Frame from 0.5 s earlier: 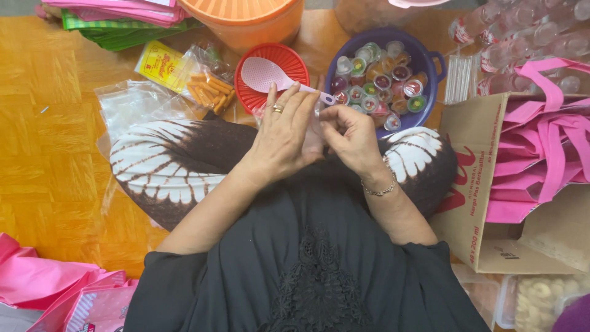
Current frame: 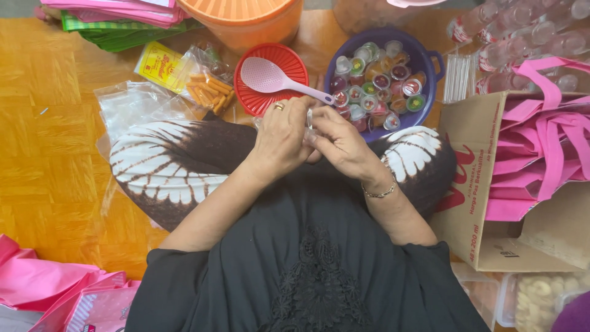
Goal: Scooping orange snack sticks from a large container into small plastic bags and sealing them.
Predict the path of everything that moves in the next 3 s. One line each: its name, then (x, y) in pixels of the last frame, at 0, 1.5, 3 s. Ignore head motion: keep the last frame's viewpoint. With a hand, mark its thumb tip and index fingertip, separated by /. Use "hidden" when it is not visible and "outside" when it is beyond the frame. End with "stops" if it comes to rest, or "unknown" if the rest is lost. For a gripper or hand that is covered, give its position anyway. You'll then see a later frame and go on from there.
small clear plastic bag: (310, 127) (309, 109) (388, 54)
pale pink ribbed container lid: (417, 2) outside outside
left hand: (316, 135)/(316, 98) (309, 120)/(309, 98) (385, 66)/(389, 36)
right hand: (308, 137)/(300, 129) outside (408, 22)/outside

